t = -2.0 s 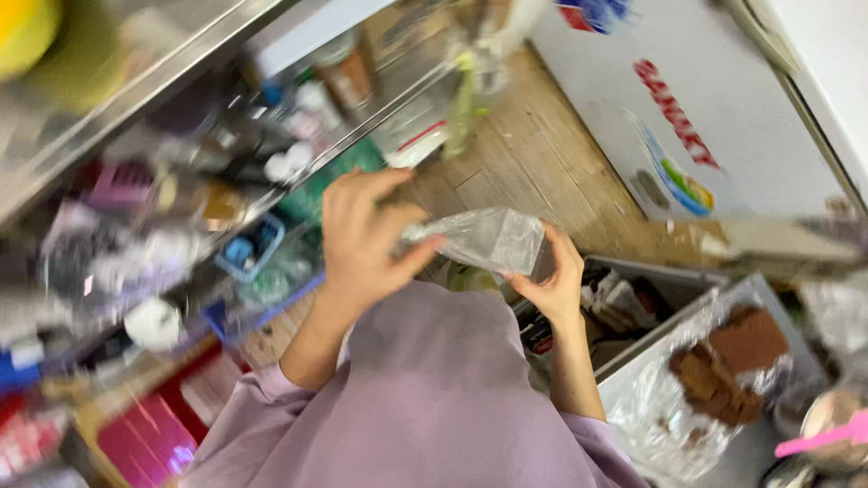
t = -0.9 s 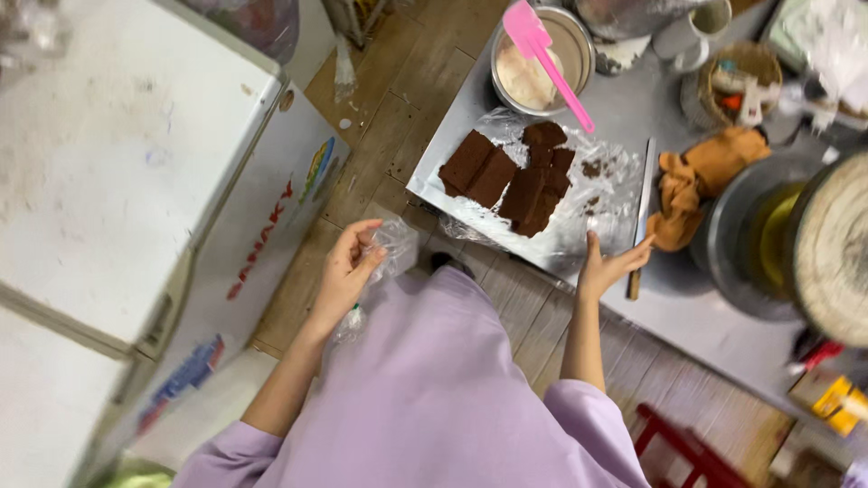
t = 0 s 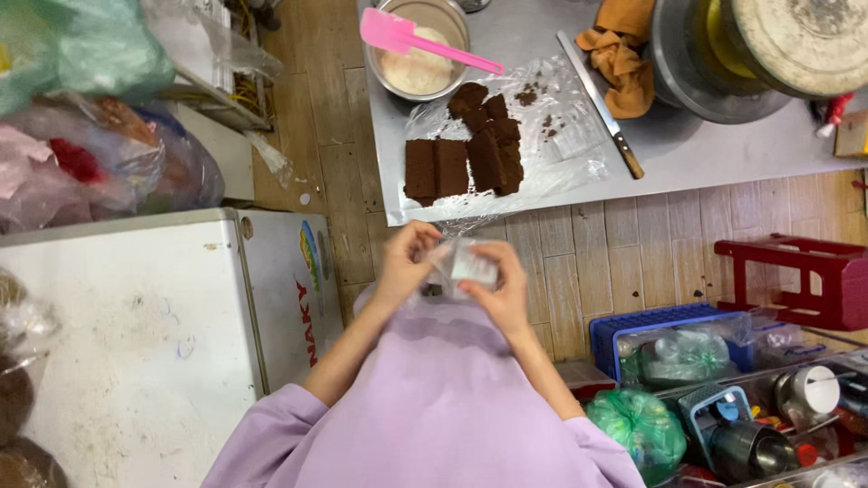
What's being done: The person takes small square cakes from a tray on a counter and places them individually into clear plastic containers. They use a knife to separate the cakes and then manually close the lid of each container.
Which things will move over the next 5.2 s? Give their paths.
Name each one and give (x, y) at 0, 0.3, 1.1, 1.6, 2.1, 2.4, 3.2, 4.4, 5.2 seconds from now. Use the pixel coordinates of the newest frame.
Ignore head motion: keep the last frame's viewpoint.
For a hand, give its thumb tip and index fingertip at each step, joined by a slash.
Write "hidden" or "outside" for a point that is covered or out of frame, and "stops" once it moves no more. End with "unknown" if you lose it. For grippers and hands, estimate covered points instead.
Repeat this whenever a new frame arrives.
small crumpled clear plastic bag: (450, 263) (474, 247) (828, 172) (843, 235) (801, 202) (756, 142) outside hidden hidden
small clear square plastic piece: (475, 264) (484, 259) (578, 136) (578, 136) (578, 136) (578, 136) hidden hidden hidden
clear bag of yellow decorations: hidden hidden hidden hidden hidden hidden hidden (718, 329) (737, 337)
left hand: (447, 251)/(440, 237) (447, 217)/(439, 207) (742, 226)/(779, 155) (753, 271)/(769, 262) (735, 224)/(766, 188) (712, 157)/(752, 111) outside (702, 290)/(712, 293) (701, 300)/(711, 304)
right hand: (457, 284)/(473, 251) (488, 286)/(491, 249) (791, 211)/(780, 178) (773, 273)/(755, 257) (728, 274)/(742, 265) (731, 302)/(730, 291) (797, 332)/(794, 331) (695, 362)/(706, 374) (697, 321)/(698, 322)

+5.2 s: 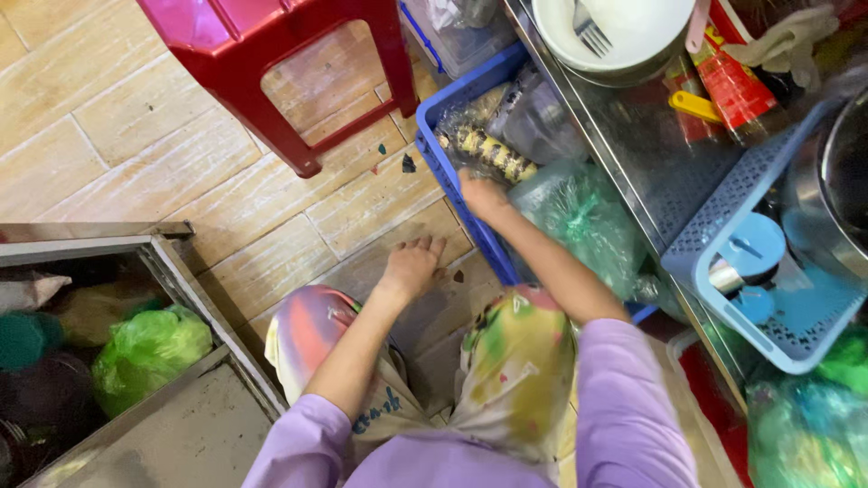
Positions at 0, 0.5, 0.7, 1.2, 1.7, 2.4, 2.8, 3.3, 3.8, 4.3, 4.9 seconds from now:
clear bag of stacked plastic containers: hidden hidden hidden hidden (490, 178) (525, 208) (404, 215) (348, 169) (486, 243) (456, 424) outside
clear bag of yellow decorations: (486, 149) (485, 124) (505, 115) (492, 143) stops
left hand: (442, 274)/(438, 239) (443, 283)/(436, 244) (436, 291)/(429, 250) (424, 297)/(408, 256) (428, 304)/(418, 263) (415, 208)/(450, 173) (368, 198)/(385, 168) (297, 197)/(334, 151) (465, 250)/(465, 204) (435, 427)/(432, 351) outside
right hand: (469, 190)/(467, 179) (535, 151)/(532, 132) (504, 152)/(505, 150) (476, 126)/(480, 123) (480, 179)/(487, 146) (531, 207)/(513, 173) (446, 274)/(457, 202) (426, 305)/(422, 244) (479, 262)/(516, 198) (458, 451)/(472, 340) outside

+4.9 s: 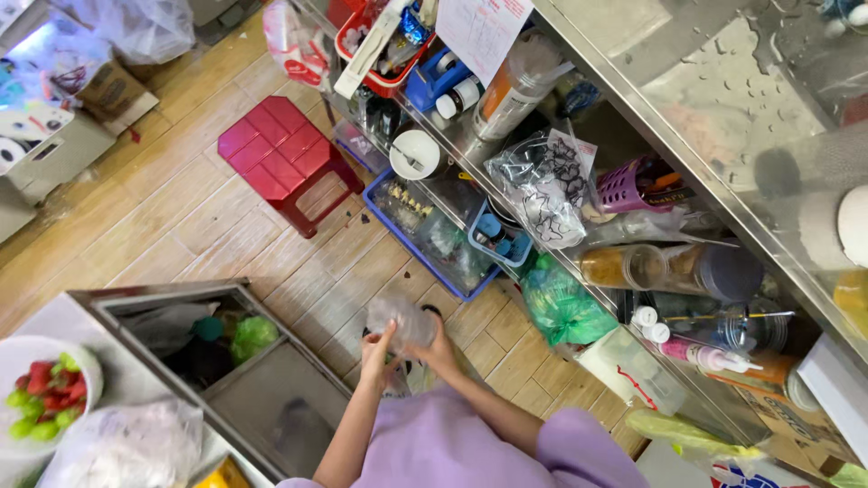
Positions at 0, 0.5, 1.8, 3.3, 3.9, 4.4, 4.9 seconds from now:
clear bag of stacked plastic containers: (400, 323) (429, 346) (585, 406) outside outside outside outside
left hand: (389, 325)/(380, 333) (410, 333)/(396, 295) (603, 456)/(648, 387) outside outside outside outside
right hand: (403, 347)/(427, 308) (468, 329)/(451, 295) (585, 405)/(545, 373) outside outside outside outside

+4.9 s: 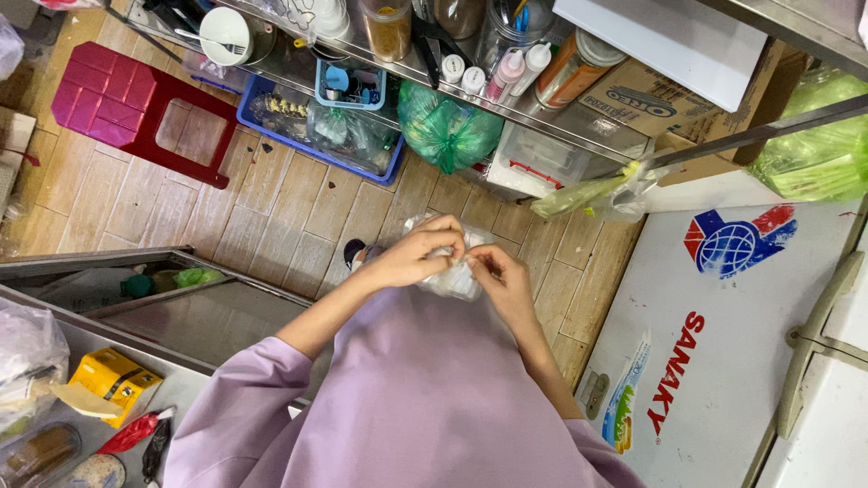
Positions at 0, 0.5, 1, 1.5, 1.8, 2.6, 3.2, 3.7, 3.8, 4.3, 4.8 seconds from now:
clear bag of stacked plastic containers: (454, 258) (457, 248) (456, 260) (451, 279) (467, 236) (507, 229) (498, 222) (493, 229) (499, 240) (492, 231) (488, 231)
left hand: (456, 263)/(456, 260) (461, 272)/(452, 259) (458, 268)/(452, 246) (436, 244)/(444, 242) (427, 254)/(419, 250) (463, 220)/(462, 205) (468, 219)/(461, 199) (443, 185)/(433, 161) (442, 180)/(442, 162) (473, 205)/(472, 197) (454, 193)/(450, 182)
right hand: (470, 262)/(469, 260) (479, 251)/(483, 253) (488, 244)/(486, 249) (462, 278)/(461, 242) (508, 238)/(506, 219) (549, 251)/(537, 219) (526, 246)/(522, 216) (529, 248)/(522, 221) (536, 247)/(521, 221) (511, 245)/(508, 222) (525, 249)/(514, 224)

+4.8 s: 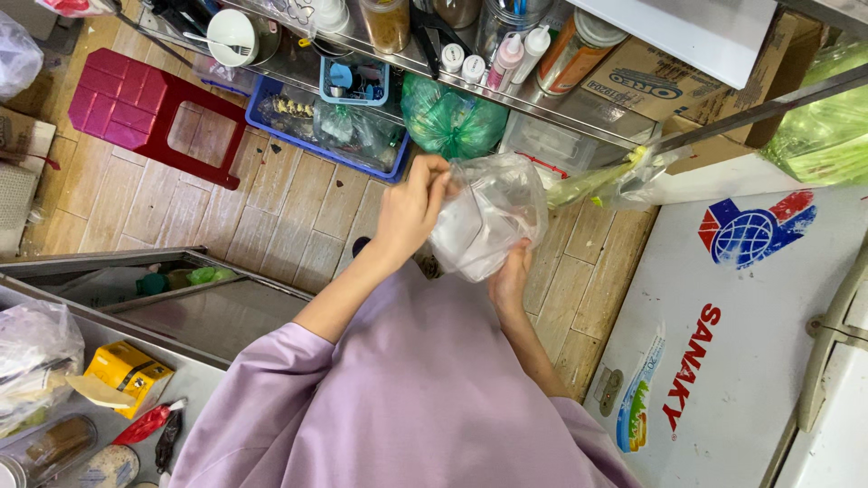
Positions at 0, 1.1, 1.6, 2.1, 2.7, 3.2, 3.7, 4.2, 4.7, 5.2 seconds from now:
clear bag of stacked plastic containers: (487, 217) (515, 241) (548, 300) (538, 331) (499, 233) (414, 194) (419, 194) (400, 198) (394, 216) (401, 216)
clear square plastic lid: hidden (480, 147) (552, 211) (553, 157) (545, 133) stops
left hand: (449, 176)/(444, 165) (451, 157)/(444, 137) (544, 183)/(543, 176) (557, 148)/(541, 151) (481, 208)/(485, 211) (401, 198)/(399, 187) (413, 193)/(416, 192) (394, 196)/(394, 192) (383, 215)/(379, 213) (395, 214)/(388, 213)
right hand: (526, 236)/(515, 211) (543, 249)/(545, 232) (574, 318)/(577, 310) (559, 351)/(560, 344) (520, 245)/(524, 232) (427, 184)/(435, 173) (422, 198)/(435, 181) (515, 109)/(516, 106) (603, 72)/(608, 68) (608, 66)/(616, 58)

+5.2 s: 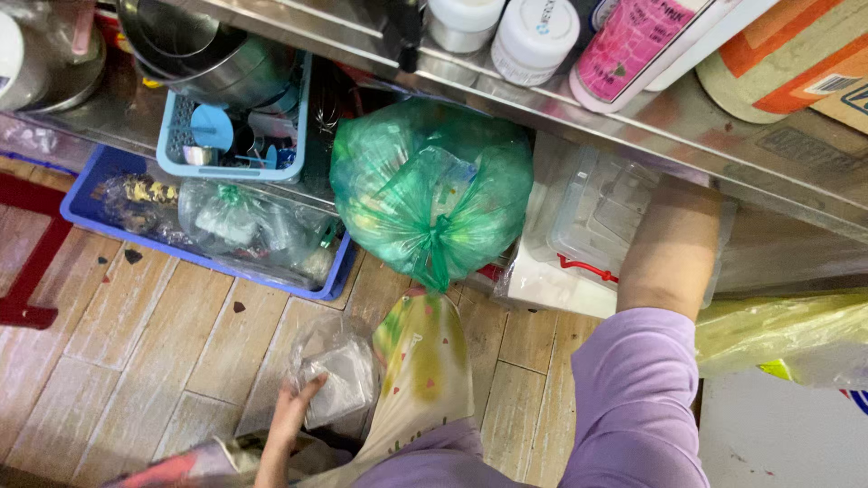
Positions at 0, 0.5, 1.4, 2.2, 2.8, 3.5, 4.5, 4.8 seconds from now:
clear bag of stacked plastic containers: (334, 375) (342, 353) (442, 310) (488, 335) (470, 349) (489, 338) (331, 280) (206, 294)
clear square plastic container: hidden hidden (431, 312) (440, 318) (596, 250) (638, 248) hidden hidden
left hand: (320, 376)/(308, 368) (327, 360)/(319, 337) (395, 292)/(381, 260) (426, 288)/(428, 258) (591, 179)/(584, 171) (508, 252)/(504, 230) (240, 341)/(209, 304) (158, 321)/(168, 294)
right hand: (674, 114)/(685, 103) (710, 158)/(728, 138) (482, 338)/(494, 312) (515, 372)/(539, 358) (500, 382)/(519, 370) (523, 375)/(529, 352) (359, 296)/(356, 275) (226, 298)/(246, 264)

